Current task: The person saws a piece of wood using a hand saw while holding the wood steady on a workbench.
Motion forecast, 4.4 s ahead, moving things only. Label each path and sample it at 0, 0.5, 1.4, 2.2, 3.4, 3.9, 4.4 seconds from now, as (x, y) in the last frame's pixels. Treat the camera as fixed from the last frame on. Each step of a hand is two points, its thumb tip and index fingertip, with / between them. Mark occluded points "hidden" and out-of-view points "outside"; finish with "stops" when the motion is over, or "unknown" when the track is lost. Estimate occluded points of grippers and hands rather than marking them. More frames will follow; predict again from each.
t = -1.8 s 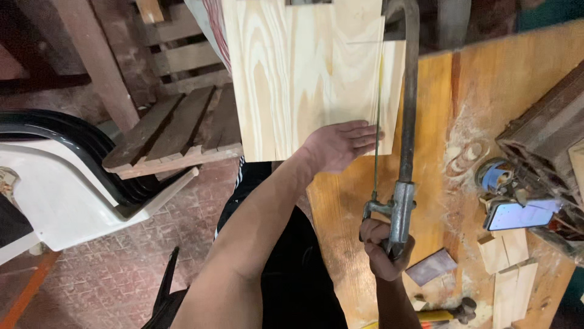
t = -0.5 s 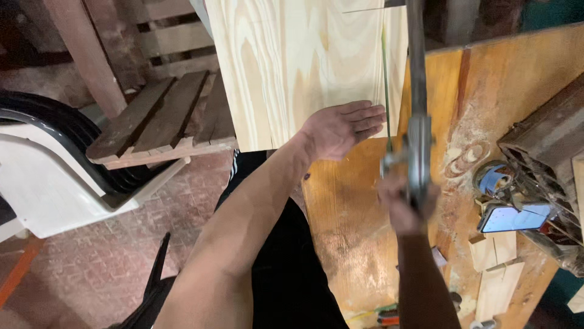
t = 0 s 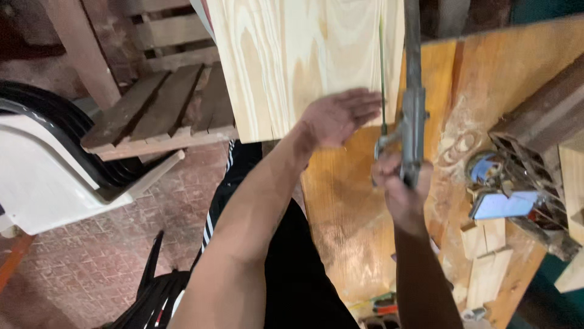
metal hacksaw: (409, 82) (417, 11) (417, 15) (402, 93) outside (440, 30) (441, 72)
wide notched pine board: (306, 55) (310, 42) (307, 44) (296, 48) (305, 35) (320, 44) (306, 50)
left hand: (353, 131)/(377, 113) (357, 126)/(378, 112) (358, 125)/(377, 112) (355, 124)/(379, 105) (370, 132)/(392, 115) (368, 140)/(390, 125) (363, 140)/(394, 122)
right hand: (378, 164)/(386, 164) (387, 77)/(391, 88) (382, 81)/(386, 96) (375, 199)/(386, 196) (381, 69)/(388, 73) (411, 95)/(412, 96) (406, 187)/(408, 192)

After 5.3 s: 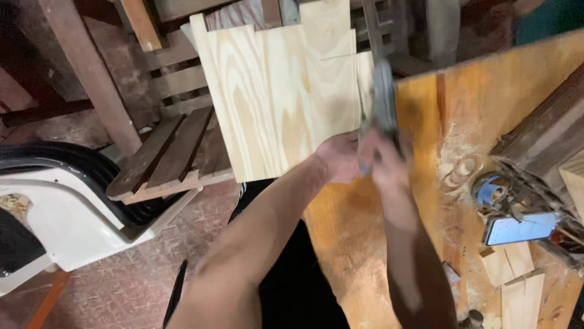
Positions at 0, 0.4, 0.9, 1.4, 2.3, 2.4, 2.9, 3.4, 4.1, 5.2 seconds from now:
metal hacksaw: (379, 78) (382, 115) (374, 62) (393, 113) (388, 83) (379, 70) (395, 149) (374, 88) (403, 144) (373, 75)
wide notched pine board: (287, 99) (293, 98) (292, 103) (296, 91) (297, 96) (297, 98) (299, 106) (299, 104) (296, 105) (296, 97)
left hand: (358, 170)/(362, 161) (370, 169)/(379, 149) (366, 170)/(381, 156) (362, 173)/(388, 154) (365, 169)/(369, 158) (371, 166)/(378, 155) (365, 170)/(391, 154) (365, 168)/(386, 154) (364, 163)/(396, 147) (359, 163)/(372, 148)
right hand: (376, 136)/(374, 166) (392, 186)/(386, 214) (376, 76)/(375, 109) (396, 189)/(398, 211) (392, 120)/(384, 145) (380, 81)/(375, 112) (396, 219)/(393, 236) (377, 95)/(373, 127) (432, 211)/(416, 236) (372, 98)/(370, 129)

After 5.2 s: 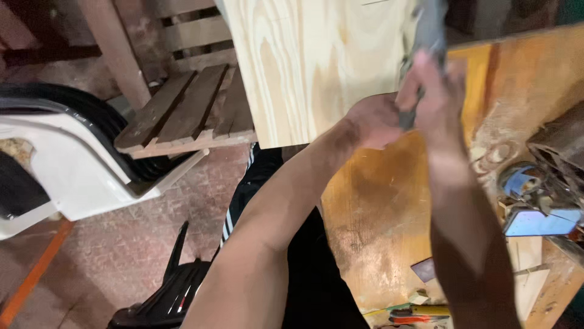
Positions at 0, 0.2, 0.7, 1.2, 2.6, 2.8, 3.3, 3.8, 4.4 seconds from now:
metal hacksaw: (427, 32) (429, 30) (433, 61) (445, 101) (453, 57) (452, 57) (452, 53) (432, 72) (451, 98)
wide notched pine board: (321, 59) (320, 60) (325, 64) (328, 63) (337, 63) (336, 64) (331, 61) (332, 60) (334, 65)
left hand: (382, 138)/(399, 123) (381, 135)/(405, 126) (385, 135)/(407, 127) (394, 138)/(421, 123) (398, 141)/(403, 137) (404, 143)/(407, 136) (376, 146)/(403, 125) (369, 147)/(393, 129) (373, 149)/(397, 131)
right hand: (422, 60)/(410, 97) (434, 58)/(418, 94) (445, 111)/(428, 147) (452, 197)/(446, 221) (456, 101)/(439, 129) (452, 106)/(435, 134) (453, 103)/(434, 133) (423, 134)/(414, 160) (440, 161)/(427, 190)

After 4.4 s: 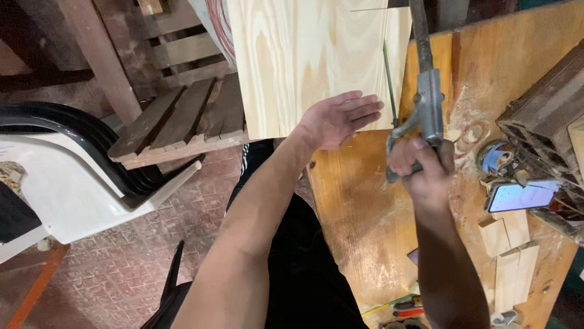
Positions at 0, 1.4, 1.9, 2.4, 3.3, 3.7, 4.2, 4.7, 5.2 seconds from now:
metal hacksaw: (420, 78) (393, 14) (433, 81) (412, 34) (415, 17) (415, 59) (428, 91) (418, 31) (441, 106)
wide notched pine board: (315, 59) (300, 54) (321, 53) (314, 47) (314, 49) (315, 51) (318, 55) (316, 50) (321, 63)
left hand: (357, 136)/(378, 117) (359, 127)/(381, 102) (362, 130)/(386, 113) (373, 129)/(380, 110) (376, 128)/(388, 108) (372, 131)/(389, 113) (369, 134)/(395, 114) (372, 131)/(393, 109) (374, 129)/(396, 109)
right hand: (415, 136)/(407, 165) (386, 41)/(386, 70) (429, 153)/(420, 175) (402, 74)/(400, 100) (417, 43)/(404, 84) (421, 112)/(407, 142) (430, 158)/(430, 186) (413, 51)/(404, 90) (441, 168)/(437, 193)

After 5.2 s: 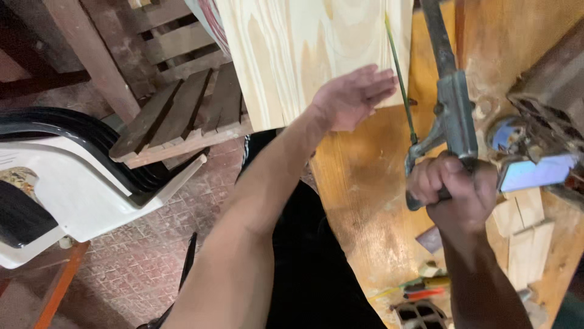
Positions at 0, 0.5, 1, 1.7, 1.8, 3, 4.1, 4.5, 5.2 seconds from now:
metal hacksaw: (440, 87) (424, 10) (420, 47) (425, 72) (415, 31) (414, 78) (428, 84) (434, 86) (426, 129)
wide notched pine board: (315, 48) (312, 34) (312, 39) (317, 37) (314, 35) (311, 33) (324, 30) (307, 26) (315, 39)
left hand: (374, 113)/(397, 91) (375, 109)/(385, 89) (373, 111)/(388, 91) (374, 114)/(390, 95) (376, 114)/(383, 97) (370, 115)/(387, 96) (366, 98)/(380, 70) (306, 65)/(307, 64) (291, 131)/(319, 100)
right hand: (442, 153)/(439, 179) (431, 43)/(411, 77) (418, 103)/(413, 123) (426, 137)/(411, 164) (412, 85)/(399, 117) (412, 167)/(402, 184) unknown

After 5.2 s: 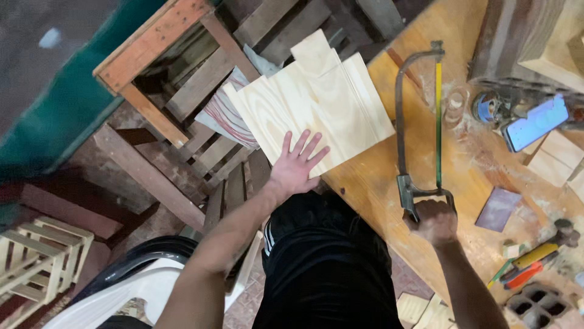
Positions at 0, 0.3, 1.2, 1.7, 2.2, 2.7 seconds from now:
wide notched pine board: (308, 111) (315, 113) (311, 126) (306, 138) (313, 147) (318, 152)
narrow pine strip: hidden hidden (376, 127) (382, 158) (381, 168) (382, 174)
left hand: (320, 178)/(329, 147) (319, 180)/(329, 152) (252, 117)/(255, 112) (252, 120)/(258, 113) (264, 125)/(268, 121) (274, 128)/(273, 131)
right hand: (408, 208)/(419, 213) (408, 210)/(418, 203) (376, 128)/(374, 130) (378, 151)/(376, 157) (375, 154)/(382, 151) (375, 159)/(384, 155)

